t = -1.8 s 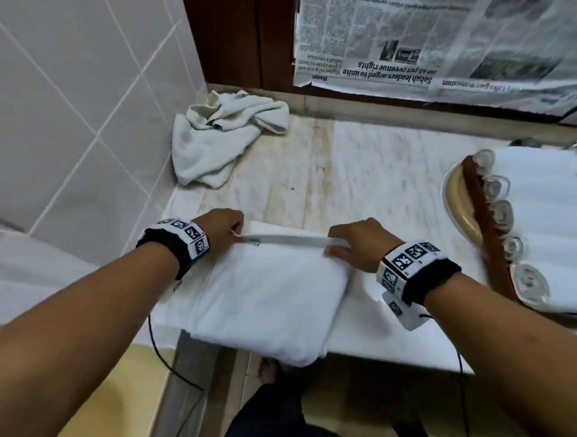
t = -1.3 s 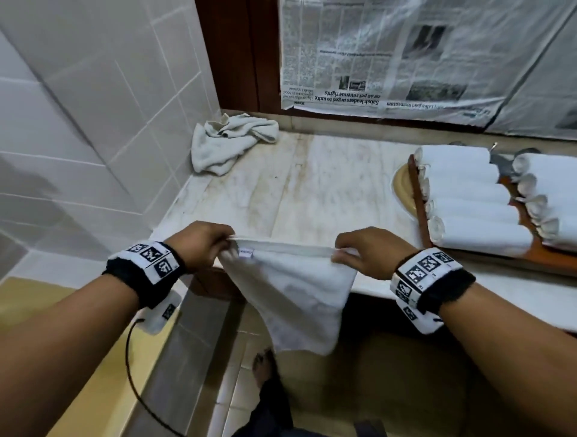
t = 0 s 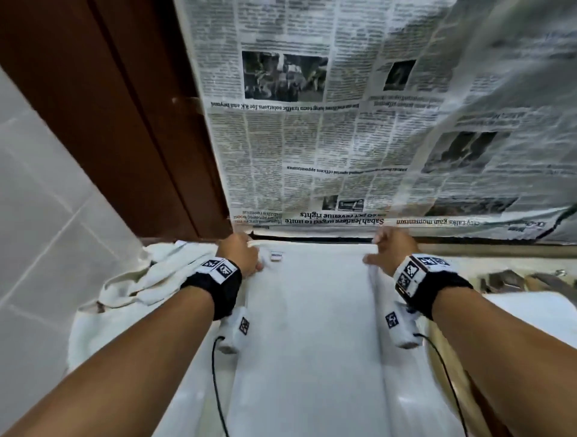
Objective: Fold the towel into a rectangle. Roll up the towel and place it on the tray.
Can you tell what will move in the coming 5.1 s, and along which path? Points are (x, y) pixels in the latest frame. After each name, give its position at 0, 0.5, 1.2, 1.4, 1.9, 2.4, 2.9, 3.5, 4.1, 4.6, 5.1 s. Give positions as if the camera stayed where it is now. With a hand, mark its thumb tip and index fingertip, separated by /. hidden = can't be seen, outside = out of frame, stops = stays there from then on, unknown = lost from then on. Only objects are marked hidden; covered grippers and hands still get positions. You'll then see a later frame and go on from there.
white hand towel with small label: (311, 347) (297, 385) (297, 385) (297, 385) (305, 409) outside outside (302, 425) outside (312, 424) (310, 428)
left hand: (253, 247)/(256, 250) (255, 326)/(240, 297) outside outside outside outside outside (229, 434)/(234, 422) outside (249, 366)/(250, 336) (258, 350)/(245, 342)
right hand: (366, 260)/(374, 249) (349, 327)/(351, 294) outside outside outside outside outside (385, 405)/(373, 419) outside (347, 363)/(354, 322) (352, 341)/(360, 330)

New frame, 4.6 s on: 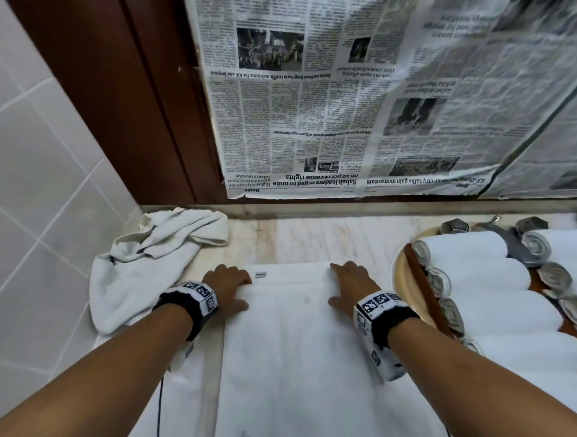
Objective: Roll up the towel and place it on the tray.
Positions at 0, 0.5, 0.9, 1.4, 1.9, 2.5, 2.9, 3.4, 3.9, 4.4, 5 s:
white hand towel with small label: (302, 356) (301, 351) (300, 345) (302, 341) (301, 353) (301, 353) (301, 353) (297, 397) (303, 418) (302, 425) (304, 420)
left hand: (247, 304)/(246, 283) (254, 290)/(243, 286) (258, 285)/(254, 281) (252, 272)/(235, 276) (288, 335)/(271, 292) (268, 379)/(228, 350) outside/(262, 389) outside outside outside outside
right hand: (329, 296)/(334, 266) (332, 280)/(339, 273) (333, 277)/(338, 276) (331, 281)/(349, 266) (320, 342)/(319, 296) (337, 378)/(340, 325) (329, 427)/(338, 369) outside outside outside outside

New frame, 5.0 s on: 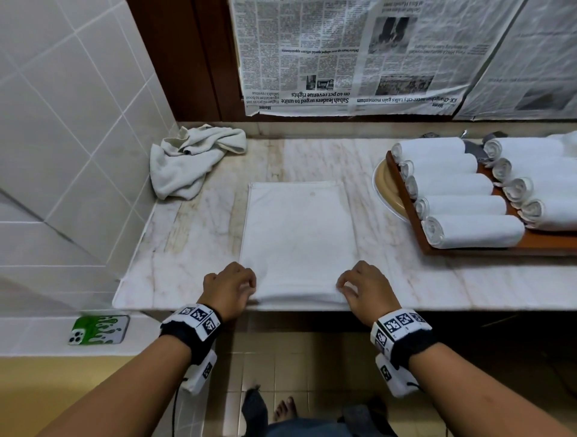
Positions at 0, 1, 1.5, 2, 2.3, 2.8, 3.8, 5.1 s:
white hand towel with small label: (298, 245) (296, 248) (296, 255) (296, 257) (293, 261) (292, 262) (299, 269) (294, 271)
left hand: (250, 293)/(253, 290) (247, 277)/(236, 275) (256, 306)/(253, 290) (251, 282)/(251, 274) (251, 268)/(247, 266) (247, 270)/(246, 268) (299, 282)/(289, 276) (285, 314)/(277, 276)
right hand: (344, 292)/(340, 290) (343, 279)/(343, 282) (341, 313)/(336, 293) (341, 282)/(335, 277) (349, 274)/(341, 271) (321, 289)/(328, 286) (332, 288)/(323, 273) (327, 284)/(321, 272)

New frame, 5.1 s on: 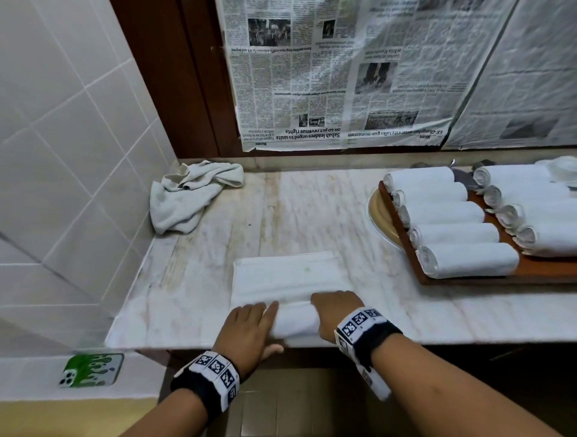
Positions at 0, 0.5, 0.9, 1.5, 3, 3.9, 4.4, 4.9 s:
white hand towel with small label: (290, 305) (290, 306) (297, 313) (294, 301) (284, 280) (511, 196) outside outside
left hand: (281, 351)/(272, 310) (286, 308)/(266, 313) (272, 313)/(270, 309) (290, 312)/(274, 299) (271, 275)/(250, 256) (518, 161)/(500, 162) outside/(552, 212) (566, 307)/(545, 254)
right hand: (323, 318)/(317, 305) (339, 368)/(325, 312) (334, 322)/(324, 306) (328, 313)/(324, 295) (316, 331)/(317, 284) (540, 256)/(492, 202) outside outside

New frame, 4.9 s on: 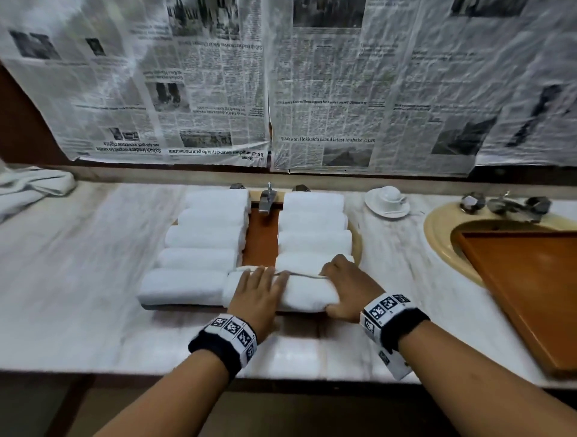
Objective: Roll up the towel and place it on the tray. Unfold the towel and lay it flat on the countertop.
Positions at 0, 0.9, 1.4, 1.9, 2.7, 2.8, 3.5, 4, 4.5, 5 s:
white hand towel with small label: (288, 291) (304, 291) (305, 291) (273, 288) stops
larger off-white towel: (29, 187) (29, 187) (29, 187) (29, 187) (28, 204) (38, 206) (34, 313) outside outside outside
left hand: (271, 343)/(277, 285) (283, 272)/(272, 283) (283, 270)/(275, 273) (251, 243)/(245, 244) outside (7, 203)/outside outside/(10, 283) outside outside outside
right hand: (325, 310)/(322, 276) (335, 280)/(347, 282) (330, 279)/(352, 253) (279, 246)/(273, 232) (34, 252)/(34, 232) (28, 252)/(30, 230) (13, 286)/(28, 274) outside outside outside

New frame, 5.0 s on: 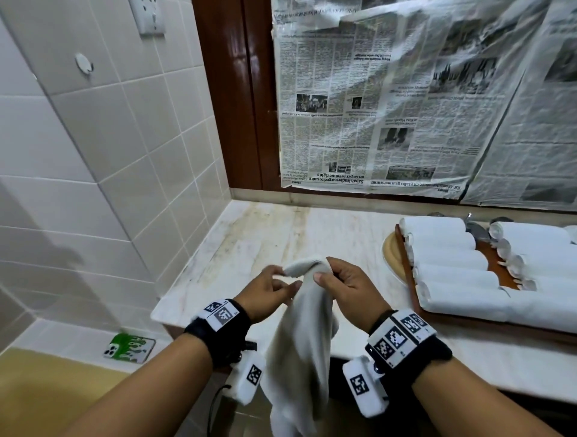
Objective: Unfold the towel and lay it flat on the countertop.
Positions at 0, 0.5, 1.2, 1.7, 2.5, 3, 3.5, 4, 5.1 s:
larger off-white towel: (299, 347) (322, 342) (312, 341) (330, 346) (303, 358) (286, 309) (290, 211) (288, 224) (285, 264)
left hand: (302, 283)/(289, 271) (300, 268)/(302, 257) (306, 270)/(307, 271) (317, 307)/(311, 307) (242, 338)/(226, 342) (190, 244)/(190, 249) (233, 172)/(234, 172) (246, 198)/(240, 199) (265, 312)/(252, 289)
right hand: (318, 277)/(299, 273) (332, 292)/(338, 299) (328, 295)/(329, 303) (347, 280)/(340, 285) (362, 285)/(376, 293) (393, 241)/(396, 247) (369, 176)/(369, 177) (353, 205)/(358, 205) (318, 335)/(324, 304)

